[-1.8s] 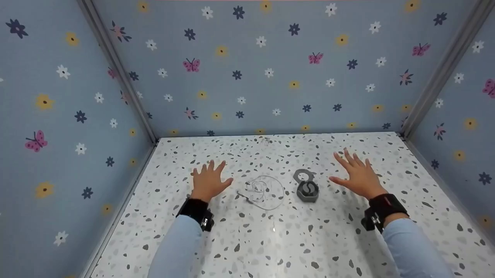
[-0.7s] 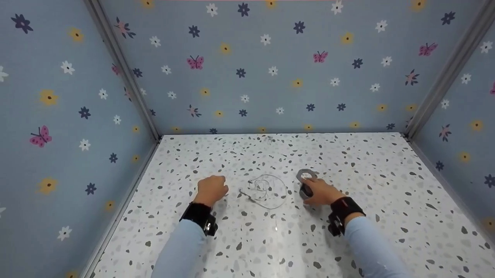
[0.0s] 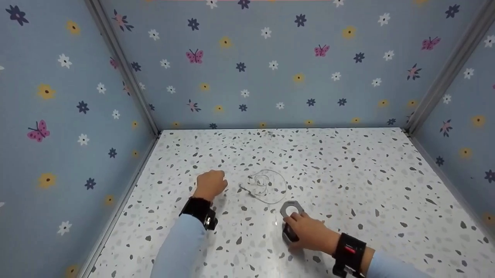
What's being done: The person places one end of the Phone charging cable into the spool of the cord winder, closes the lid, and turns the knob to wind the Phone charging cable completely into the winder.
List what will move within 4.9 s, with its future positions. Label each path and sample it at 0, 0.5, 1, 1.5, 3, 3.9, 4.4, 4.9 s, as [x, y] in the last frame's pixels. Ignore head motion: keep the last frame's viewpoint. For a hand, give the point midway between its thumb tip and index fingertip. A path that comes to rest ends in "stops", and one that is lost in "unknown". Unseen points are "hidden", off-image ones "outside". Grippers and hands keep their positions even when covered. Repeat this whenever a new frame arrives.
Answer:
white phone charging cable: [265, 185] [265, 185] [265, 185] [265, 185] [268, 181] [285, 152] [284, 172] [292, 164]
left hand: [217, 179] [222, 178] [286, 211] [288, 216] [255, 178] [187, 121] [169, 157] [161, 154]
right hand: [280, 230] [276, 220] [291, 219] [291, 219] [291, 203] [316, 161] [357, 172] [386, 170]

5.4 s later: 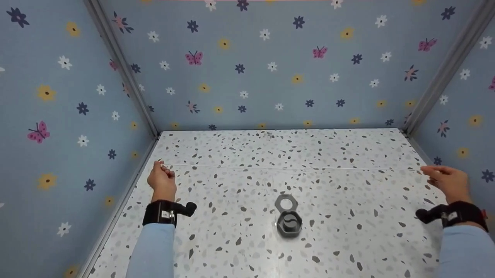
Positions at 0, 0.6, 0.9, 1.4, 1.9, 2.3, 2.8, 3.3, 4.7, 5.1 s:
white phone charging cable: [292, 168] [292, 162] [290, 164] [282, 191] [267, 186] [269, 187] [266, 209] [270, 216] [275, 220] [276, 219]
left hand: [155, 158] [154, 157] [150, 160] [222, 155] [281, 187] [260, 188] [273, 205] [276, 214] [272, 215] [270, 215]
right hand: [414, 164] [421, 152] [415, 153] [354, 137] [318, 166] [353, 182] [312, 207] [281, 217] stops

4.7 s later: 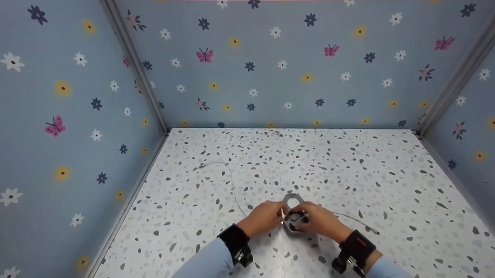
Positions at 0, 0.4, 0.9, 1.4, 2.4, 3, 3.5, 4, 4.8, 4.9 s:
white phone charging cable: [282, 219] [283, 218] [294, 219] [296, 219] [297, 221] [288, 221] stops
left hand: [279, 214] [277, 213] [292, 217] [292, 219] [292, 219] [290, 202] [287, 191] [290, 180] [302, 218] [295, 208]
right hand: [288, 216] [289, 215] [300, 211] [301, 213] [307, 217] [301, 216] [294, 220] [295, 220] [303, 224] [297, 220]

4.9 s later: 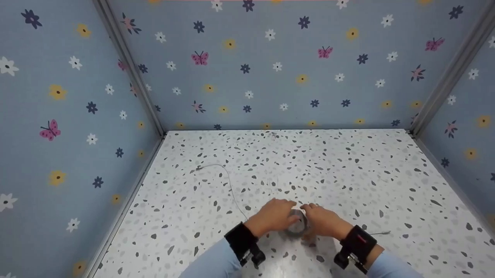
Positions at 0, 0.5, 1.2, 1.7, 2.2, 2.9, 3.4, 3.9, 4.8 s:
gray hexagonal cord winder: [296, 223] [291, 218] [308, 154] [314, 135] [316, 114] [317, 114] [314, 113] [306, 117] [309, 119]
white phone charging cable: [243, 212] [276, 222] [294, 157] [294, 139] [304, 126] [302, 125] [301, 124] [295, 129] [295, 130]
left hand: [293, 208] [272, 199] [309, 196] [299, 216] [301, 228] [293, 221] [296, 221] [298, 225] [292, 211]
right hand: [295, 220] [282, 215] [298, 146] [305, 125] [308, 104] [308, 103] [305, 101] [297, 107] [300, 109]

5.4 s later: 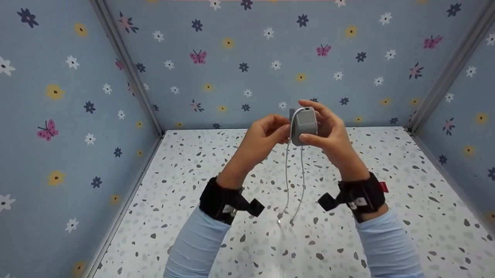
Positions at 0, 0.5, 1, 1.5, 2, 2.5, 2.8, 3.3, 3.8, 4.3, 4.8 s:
gray hexagonal cord winder: [303, 126] [304, 129] [304, 130] [302, 129] [301, 131] [304, 132] [303, 131] [302, 131] [298, 134] [301, 133] [302, 136]
white phone charging cable: [290, 137] [291, 139] [292, 140] [288, 140] [284, 142] [281, 142] [294, 142] [285, 141] [281, 141] [286, 141] [289, 143]
left hand: [284, 123] [289, 127] [282, 125] [286, 125] [285, 130] [288, 130] [285, 129] [285, 128] [284, 132] [287, 132] [283, 133]
right hand: [295, 115] [295, 118] [294, 119] [294, 118] [292, 121] [293, 121] [293, 119] [292, 121] [288, 124] [292, 122] [293, 125]

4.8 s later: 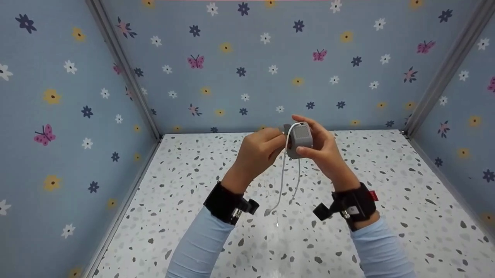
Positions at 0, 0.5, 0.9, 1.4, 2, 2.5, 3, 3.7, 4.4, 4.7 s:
white phone charging cable: [286, 147] [283, 147] [283, 146] [281, 147] [279, 147] stops

